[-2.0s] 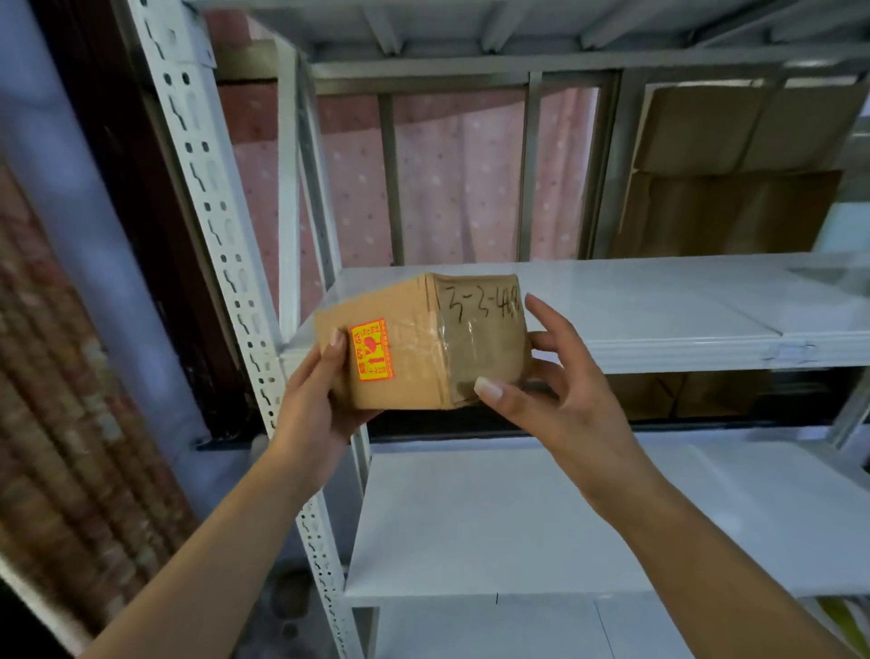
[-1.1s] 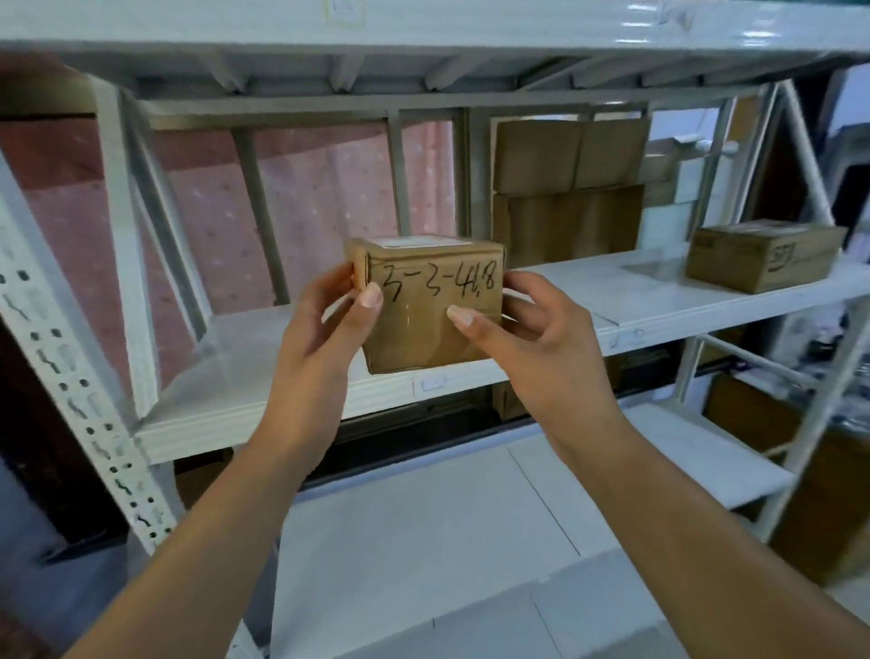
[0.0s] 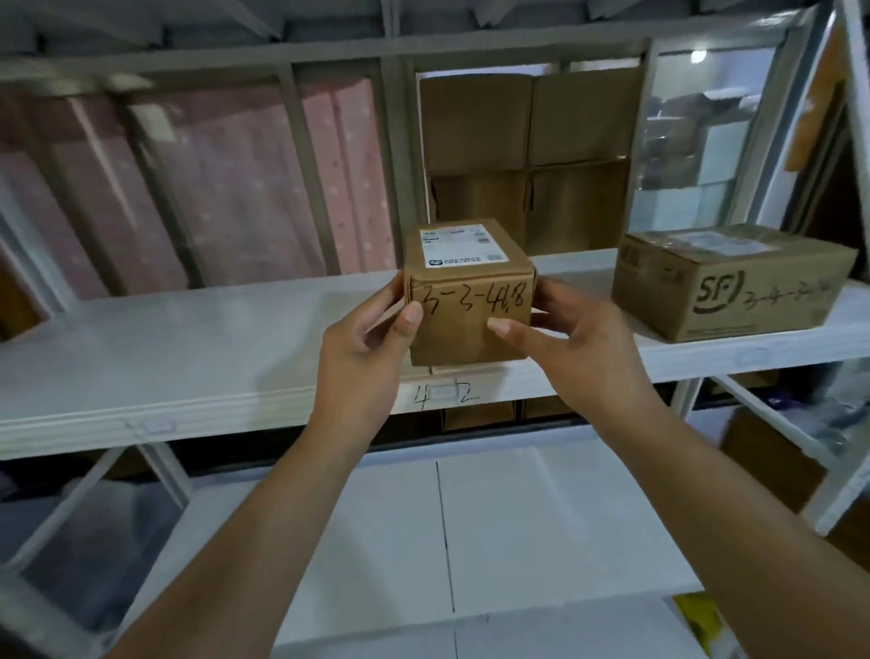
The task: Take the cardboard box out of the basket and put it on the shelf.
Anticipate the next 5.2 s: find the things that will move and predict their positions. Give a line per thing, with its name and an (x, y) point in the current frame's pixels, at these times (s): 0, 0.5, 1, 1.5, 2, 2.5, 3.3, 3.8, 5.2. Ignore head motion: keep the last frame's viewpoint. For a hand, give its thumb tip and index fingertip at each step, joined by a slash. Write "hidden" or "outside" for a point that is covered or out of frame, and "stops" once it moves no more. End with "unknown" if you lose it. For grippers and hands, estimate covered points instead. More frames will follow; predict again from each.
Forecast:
large cardboard box with fragile sticker, marked 3-3-4418: (466, 292) (435, 310) (429, 313) (428, 313) (426, 316) (426, 316) hidden hidden hidden
left hand: (414, 300)/(413, 270) (346, 301)/(387, 301) (354, 309)/(383, 308) (356, 306)/(381, 307) (340, 313)/(363, 313) (239, 442)/(268, 444) outside outside outside
right hand: (495, 315)/(505, 276) (522, 275)/(478, 301) (508, 280)/(472, 302) (500, 288)/(468, 307) (465, 311)/(467, 315) (307, 452)/(307, 452) outside outside outside

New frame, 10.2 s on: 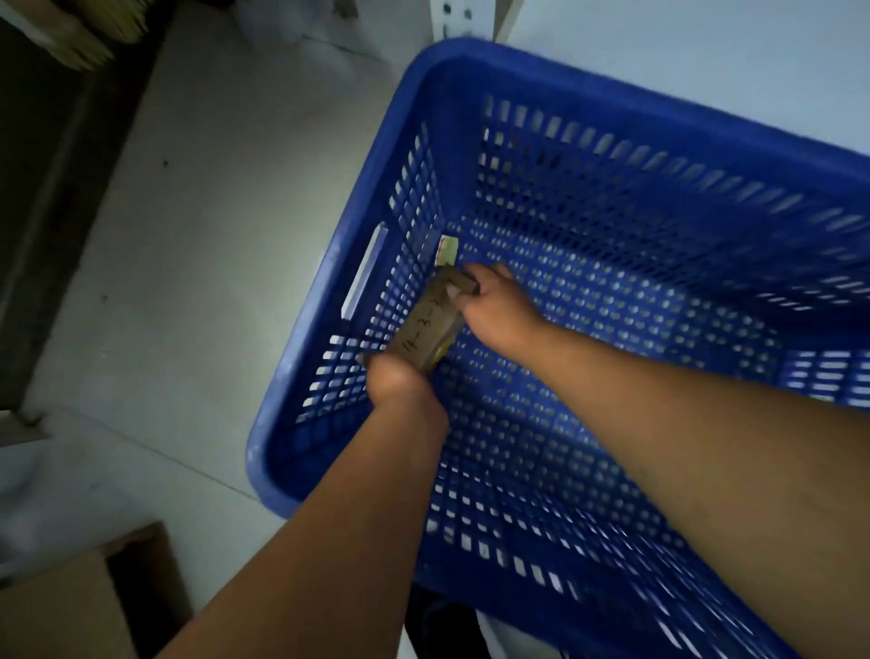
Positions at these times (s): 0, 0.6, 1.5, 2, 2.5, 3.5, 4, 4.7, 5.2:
small cardboard box marked 4-3-3007: (430, 323) outside hidden hidden hidden hidden hidden hidden hidden

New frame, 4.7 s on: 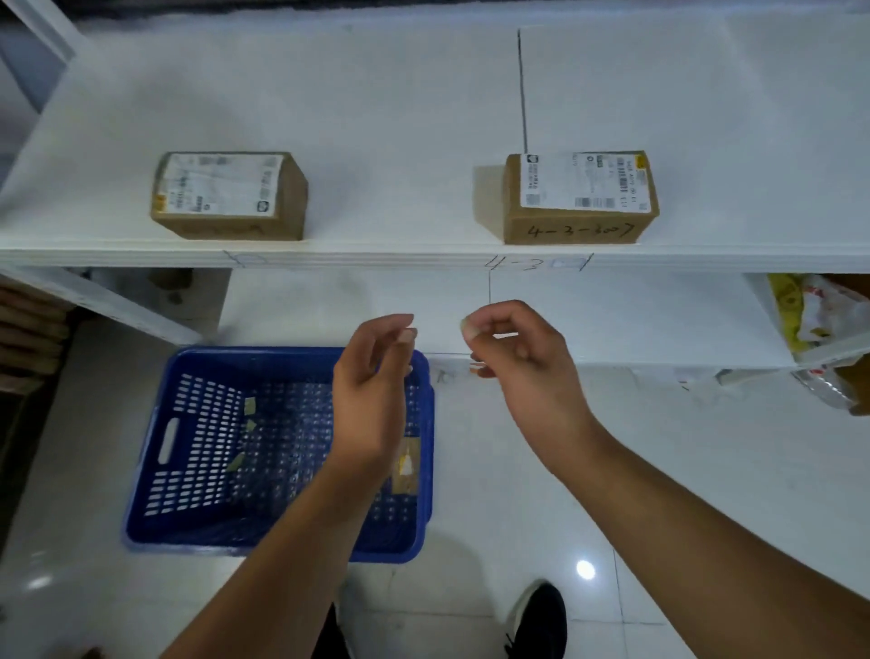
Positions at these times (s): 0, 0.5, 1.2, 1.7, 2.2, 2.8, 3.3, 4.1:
small cardboard box marked 3-2-3187: (405, 466) (405, 466) (399, 462) (386, 460) (354, 454) (280, 443) (171, 385) hidden
left hand: (404, 334)/(412, 321) (238, 411)/(249, 411) (372, 467)/(370, 476) (383, 474)/(375, 459) (351, 487)/(340, 443) (248, 447)/(262, 416) (136, 374)/(138, 353) unknown
right hand: (466, 323)/(468, 327) (253, 383)/(273, 415) (395, 448)/(408, 455) (387, 452)/(396, 466) (355, 457)/(359, 468) (308, 434)/(315, 433) (123, 394)/(232, 361) unknown

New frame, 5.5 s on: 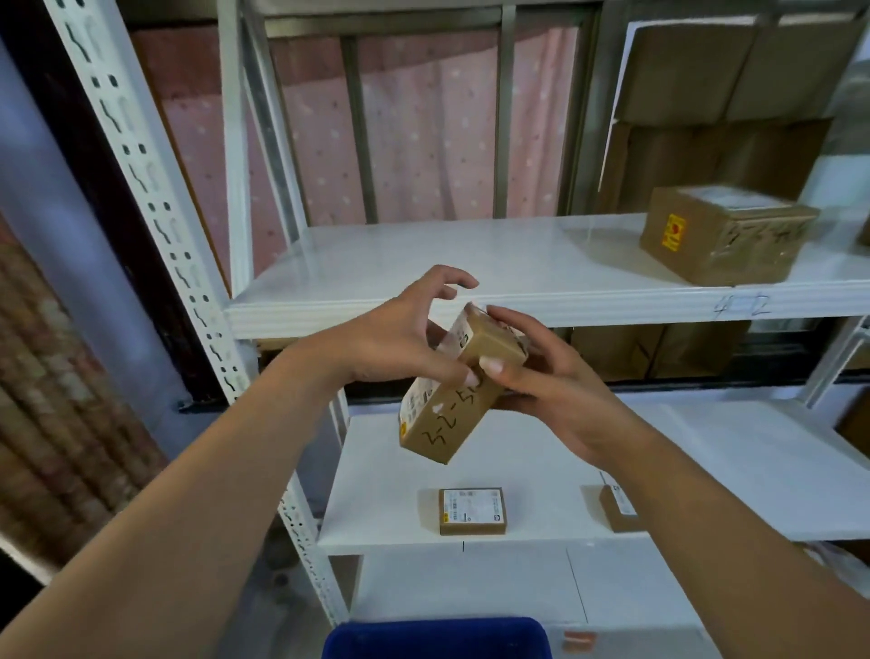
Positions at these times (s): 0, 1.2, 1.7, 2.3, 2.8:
small cardboard box marked 3-2-3187: (461, 385) (485, 253) (487, 258) stops
left hand: (480, 377)/(485, 288) (431, 264)/(428, 243) (389, 242)/(426, 259) (401, 238)/(429, 259) (404, 243)/(430, 261)
right hand: (488, 365)/(486, 315) (521, 261)/(524, 244) (562, 228)/(541, 249) (557, 235)/(533, 252) (553, 238)/(531, 256)

